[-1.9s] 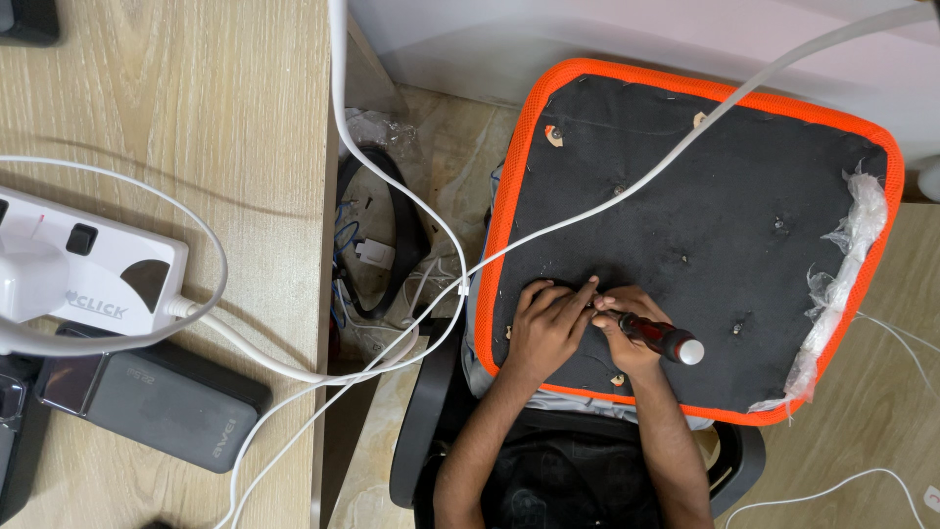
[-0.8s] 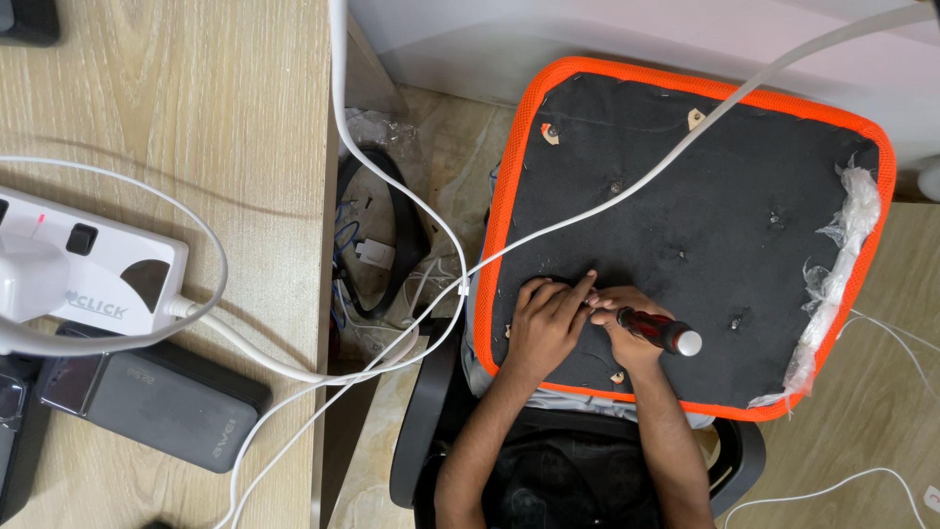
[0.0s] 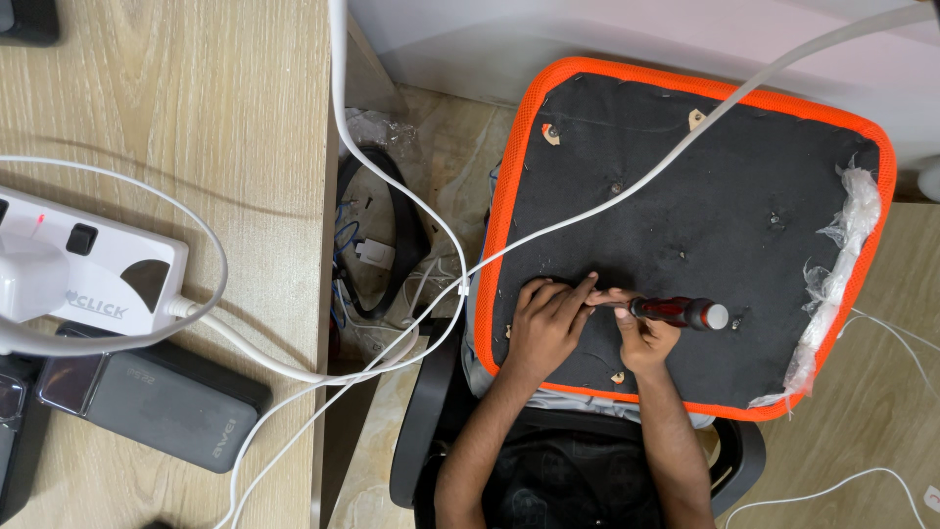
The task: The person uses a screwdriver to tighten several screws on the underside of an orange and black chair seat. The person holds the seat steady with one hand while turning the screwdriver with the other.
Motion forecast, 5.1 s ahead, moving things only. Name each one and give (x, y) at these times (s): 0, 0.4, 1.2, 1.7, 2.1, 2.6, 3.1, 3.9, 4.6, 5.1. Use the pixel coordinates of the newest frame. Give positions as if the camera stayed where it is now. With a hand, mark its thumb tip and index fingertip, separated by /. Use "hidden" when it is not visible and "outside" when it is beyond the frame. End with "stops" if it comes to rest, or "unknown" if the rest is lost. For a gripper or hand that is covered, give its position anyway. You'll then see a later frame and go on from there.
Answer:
red and black screwdriver: (661, 310) (653, 325) (661, 323) (654, 323) (661, 328) (669, 286) (625, 253) (670, 316) (639, 322) (656, 322)
left hand: (591, 307)/(592, 276) (591, 306)/(592, 275) (566, 293)/(571, 273) (566, 293)/(571, 274) (565, 293)/(571, 275) (564, 296)/(576, 274) (581, 308)/(585, 294) (576, 307)/(578, 305) (583, 308)/(578, 308) (594, 306)/(579, 302)
right hand: (613, 308)/(614, 293) (606, 316)/(611, 303) (604, 309)/(616, 300) (601, 310)/(620, 300) (608, 314)/(608, 299) (610, 298)/(620, 281) (621, 295)/(642, 265) (616, 301)/(620, 296) (595, 312)/(599, 302) (600, 306)/(611, 303)

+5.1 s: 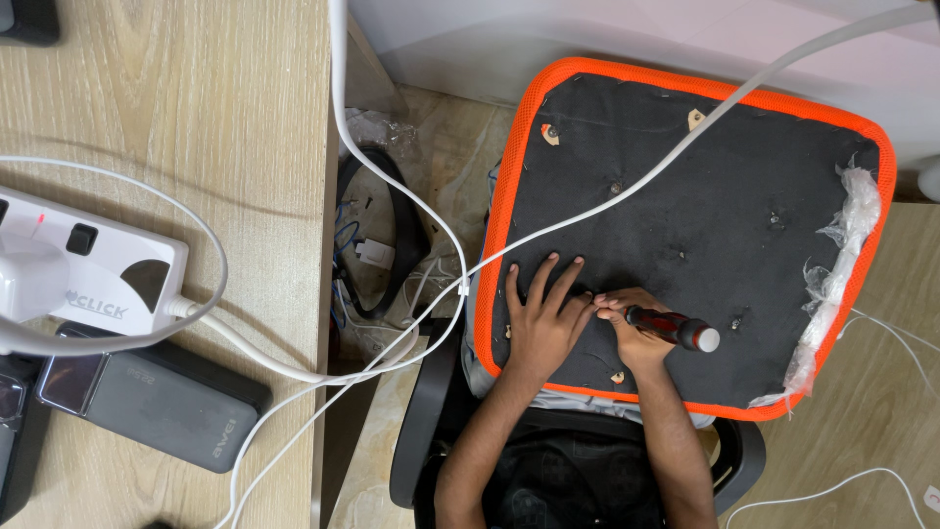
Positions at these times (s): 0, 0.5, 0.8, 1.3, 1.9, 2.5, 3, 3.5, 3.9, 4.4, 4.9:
red and black screwdriver: (656, 322) (656, 316) (662, 326) (651, 342) (649, 340) (655, 339) (650, 357) (641, 361) (637, 365) (638, 366) (650, 368)
left hand: (594, 306)/(579, 302) (594, 306)/(580, 307) (606, 314)/(593, 295) (594, 310)/(601, 294) (600, 312)/(599, 299) (599, 311)/(609, 291) (598, 313)/(602, 297) (592, 312)/(598, 294) (593, 313)/(598, 300) stops
right hand: (600, 305)/(611, 303) (671, 339)/(686, 290) (644, 347)/(711, 317) (653, 365)/(674, 345) (661, 358)/(658, 355) (647, 354)/(700, 337) (664, 372)/(629, 350) (639, 374)/(630, 353) (631, 386)/(635, 352) (642, 364)/(617, 366) (645, 369)/(633, 375)

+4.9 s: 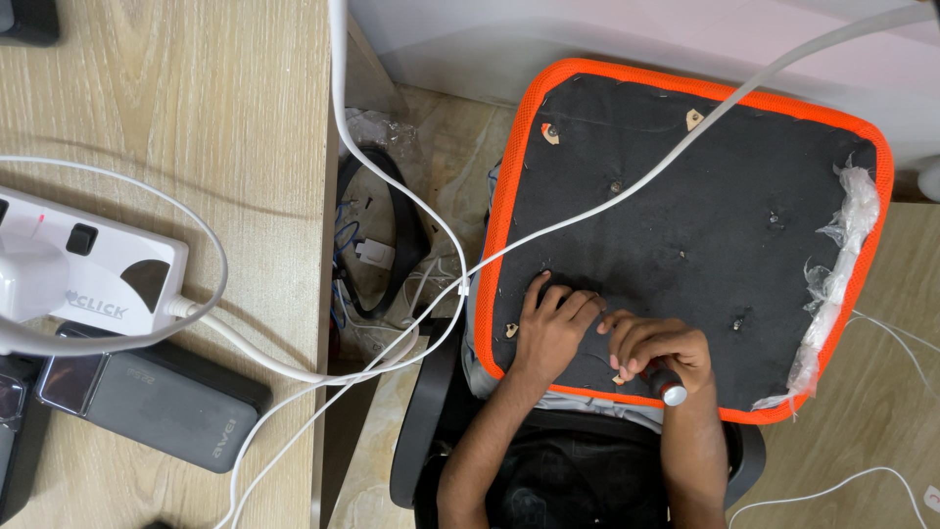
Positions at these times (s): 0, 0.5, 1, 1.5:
red and black screwdriver: (649, 367) (598, 368) (704, 310) (793, 285)
left hand: (595, 313)/(598, 303) (593, 317)/(594, 304) (580, 305)/(572, 267) (499, 298)/(507, 283)
right hand: (644, 368)/(632, 375) (584, 374)/(593, 355) (711, 323)/(753, 287) (833, 286)/(825, 246)

